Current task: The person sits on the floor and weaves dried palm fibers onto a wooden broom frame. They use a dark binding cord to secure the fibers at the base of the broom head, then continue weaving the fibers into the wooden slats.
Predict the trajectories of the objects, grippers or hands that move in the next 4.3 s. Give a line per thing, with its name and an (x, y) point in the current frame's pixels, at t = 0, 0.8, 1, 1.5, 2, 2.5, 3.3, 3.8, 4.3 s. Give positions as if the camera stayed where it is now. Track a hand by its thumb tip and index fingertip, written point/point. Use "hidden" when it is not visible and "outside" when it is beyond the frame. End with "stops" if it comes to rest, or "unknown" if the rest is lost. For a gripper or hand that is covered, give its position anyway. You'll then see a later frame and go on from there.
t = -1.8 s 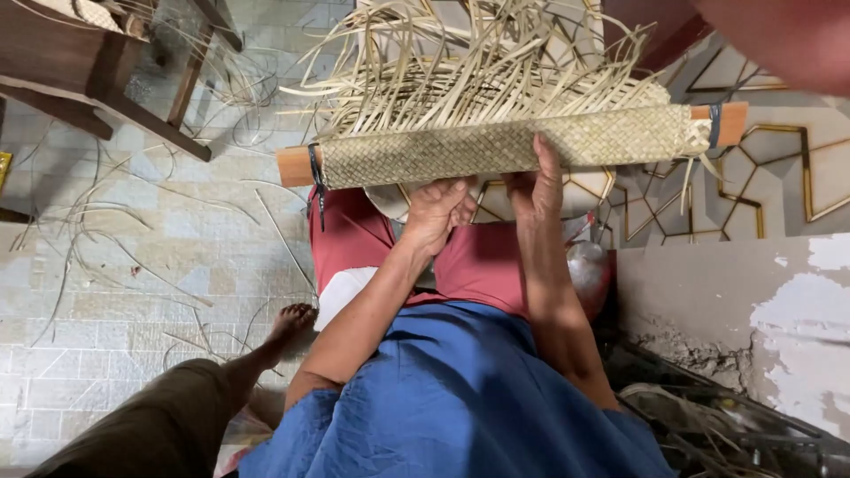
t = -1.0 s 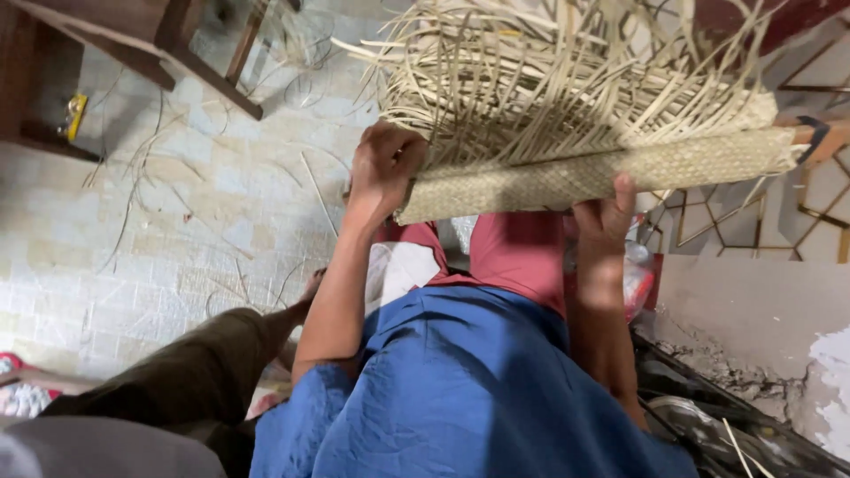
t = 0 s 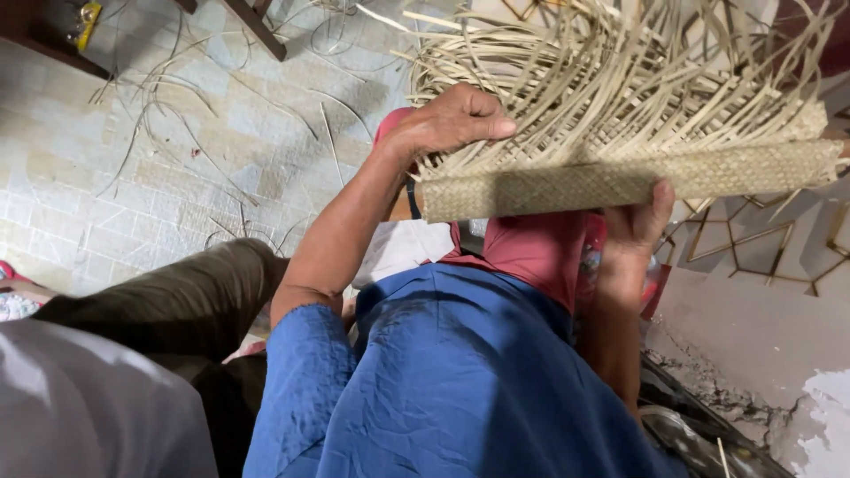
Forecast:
wooden slat frame with woven palm fibers: (624, 165) (629, 183) (628, 185) (629, 181) (621, 178) (619, 184) (615, 182) (593, 133) (523, 84)
left hand: (513, 130)/(485, 140) (426, 162)/(447, 188) (416, 147)/(430, 177) (442, 192)/(461, 142) (447, 178)/(448, 165) (429, 211)/(452, 160) (419, 210)/(432, 193) (399, 206)/(403, 178) (408, 281)/(401, 249)
right hand: (663, 180)/(630, 147) (704, 208)/(683, 162) (701, 208)/(686, 162) (687, 202)/(661, 162) (677, 195)/(651, 160) (687, 202)/(666, 157) (664, 198)/(642, 169) (597, 150)/(665, 130) (535, 66)/(534, 52)

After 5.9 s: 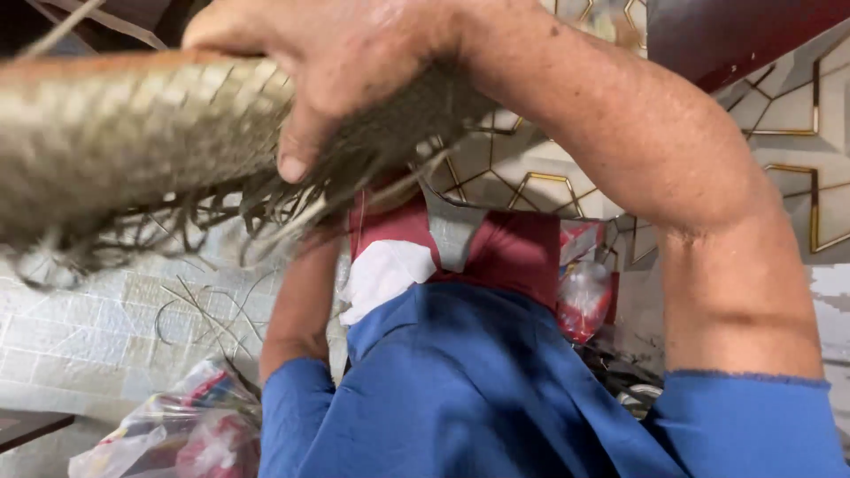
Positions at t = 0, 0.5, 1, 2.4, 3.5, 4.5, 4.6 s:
wooden slat frame with woven palm fibers: (252, 133) (436, 134) (552, 134) (517, 132) (505, 155) (500, 180) (499, 177)
left hand: (410, 166)/(412, 154) (435, 260)/(437, 249) (413, 191)/(385, 176) (436, 246)/(445, 242) (447, 273)/(432, 240) (359, 297)/(357, 279) (355, 299)/(351, 281)

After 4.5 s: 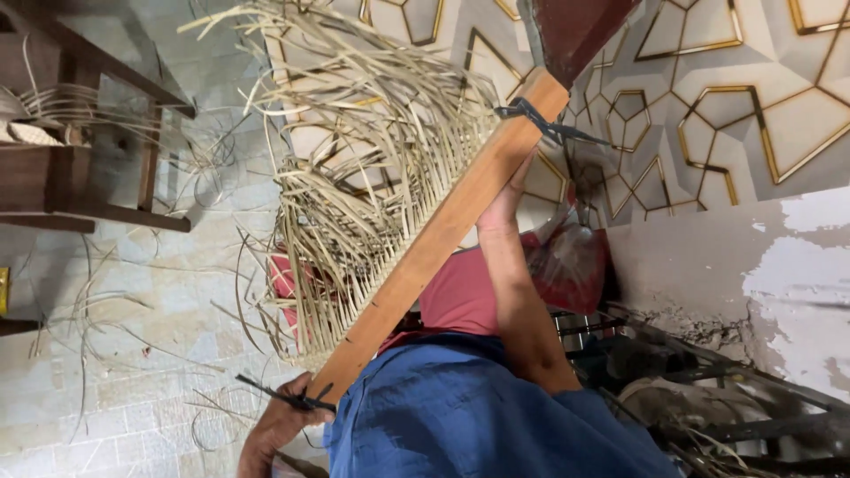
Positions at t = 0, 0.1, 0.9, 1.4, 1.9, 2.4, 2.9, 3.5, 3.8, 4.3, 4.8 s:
wooden slat frame with woven palm fibers: (428, 246) (426, 242) (429, 243) (427, 245) (409, 272) (422, 289) (424, 289) (420, 289) (421, 286) (420, 283) (414, 272)
left hand: (334, 413)/(329, 388) (332, 413)/(325, 392) (331, 405)/(309, 390) (328, 410)/(309, 387) (279, 410)/(275, 399) (423, 236)/(432, 232) (491, 209)/(476, 208) (485, 211)/(479, 201) (484, 216)/(482, 205) (490, 214)/(483, 203) (477, 197)/(469, 191)
right hand: (535, 151)/(503, 130) (538, 149)/(505, 127) (517, 132)/(529, 115) (556, 119)/(557, 124) (525, 183)/(543, 165) (526, 210)/(552, 176) (518, 214)/(543, 179) (515, 211)/(538, 175) (516, 213)/(540, 175) (513, 212)/(536, 178) (484, 248)/(499, 190)

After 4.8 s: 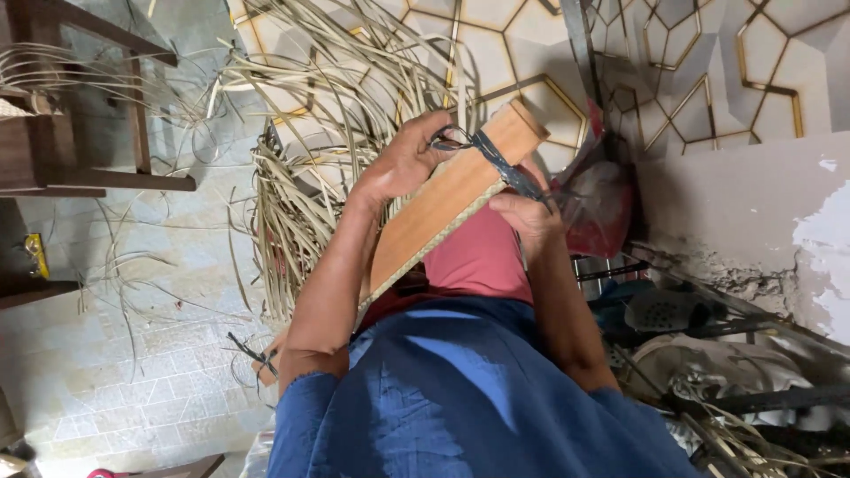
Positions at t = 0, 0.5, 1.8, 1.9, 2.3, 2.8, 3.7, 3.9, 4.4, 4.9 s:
wooden slat frame with woven palm fibers: (405, 236) (401, 231) (384, 235) (386, 235) (379, 239) (373, 240) (376, 239) (377, 240) (364, 234) (372, 237)
left hand: (469, 149)/(460, 142) (458, 137)/(454, 131) (485, 216)/(458, 141) (463, 218)/(467, 144) (454, 220)/(464, 145) (455, 219)/(467, 145) (456, 216)/(480, 151) (457, 216)/(482, 149) (452, 218)/(464, 147) (457, 213)/(484, 148)
right hand: (486, 203)/(501, 134) (471, 192)/(496, 143) (493, 168)/(508, 100) (493, 166)/(516, 99) (495, 166)/(513, 109) (499, 174)/(507, 116) (505, 164)/(504, 121) (503, 162)/(500, 123) (498, 161)/(498, 117) (494, 155)/(495, 115)

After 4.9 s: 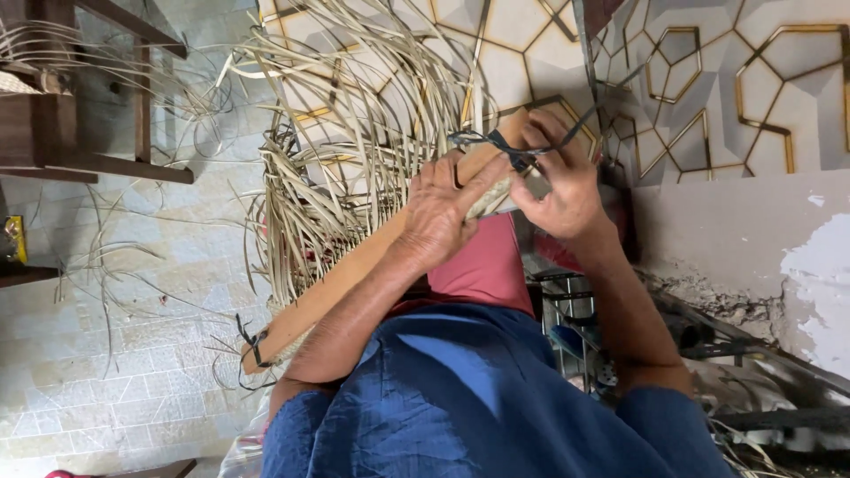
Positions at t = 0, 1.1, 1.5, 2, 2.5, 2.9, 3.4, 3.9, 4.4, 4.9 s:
wooden slat frame with woven palm fibers: (388, 236) (386, 242) (385, 239) (379, 244) (392, 248) (397, 249) stops
left hand: (469, 219)/(503, 158) (487, 218)/(465, 152) (485, 208)/(466, 152) (476, 226)/(468, 170) (477, 202)/(483, 172) (489, 203)/(491, 191) (460, 154)/(462, 142) (491, 171)/(453, 171) (486, 165)/(464, 156) (484, 161)/(469, 155)
right hand: (514, 165)/(521, 126) (487, 198)/(505, 159) (481, 194)/(501, 145) (479, 196)/(499, 171) (482, 167)/(501, 149) (511, 118)/(567, 107) (513, 131)/(553, 117) (511, 137)/(546, 130) (512, 132)/(545, 122) (505, 139)/(532, 131)

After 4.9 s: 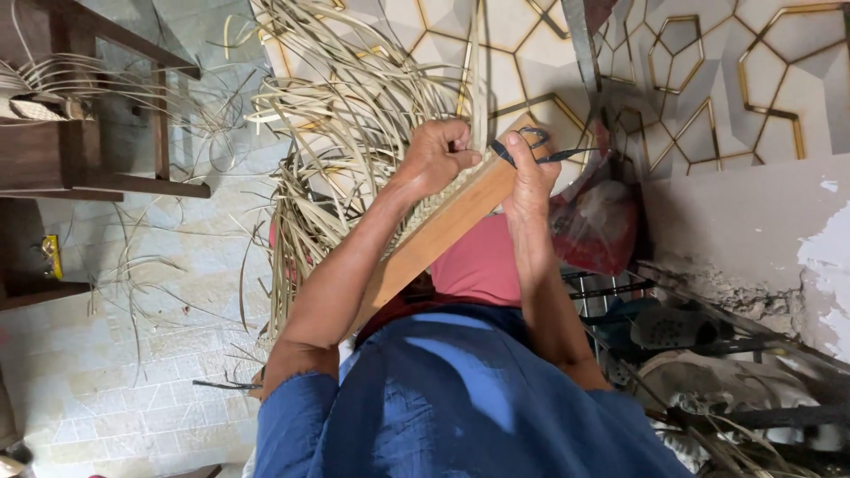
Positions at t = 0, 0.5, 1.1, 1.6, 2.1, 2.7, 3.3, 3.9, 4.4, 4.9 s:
wooden slat frame with woven palm fibers: (404, 255) (408, 253) (402, 258) (404, 262) (395, 259) (406, 284) (404, 292) (413, 291) (419, 284) (421, 283)
left hand: (481, 160)/(466, 156) (486, 154)/(483, 146) (471, 151)/(473, 146) (479, 188)/(459, 184) (435, 257)/(427, 234) (459, 247)/(451, 221) (448, 244)/(458, 215) (450, 241)/(451, 199) (469, 192)/(477, 178) (473, 182)/(480, 174)
right hand: (503, 138)/(529, 128) (506, 137)/(533, 133) (512, 156)/(530, 129) (523, 157)/(537, 129) (530, 165)/(536, 136) (531, 162)/(520, 152) (564, 156)/(579, 105) (481, 180)/(484, 173) (487, 175)/(492, 172) (490, 170)/(491, 168)

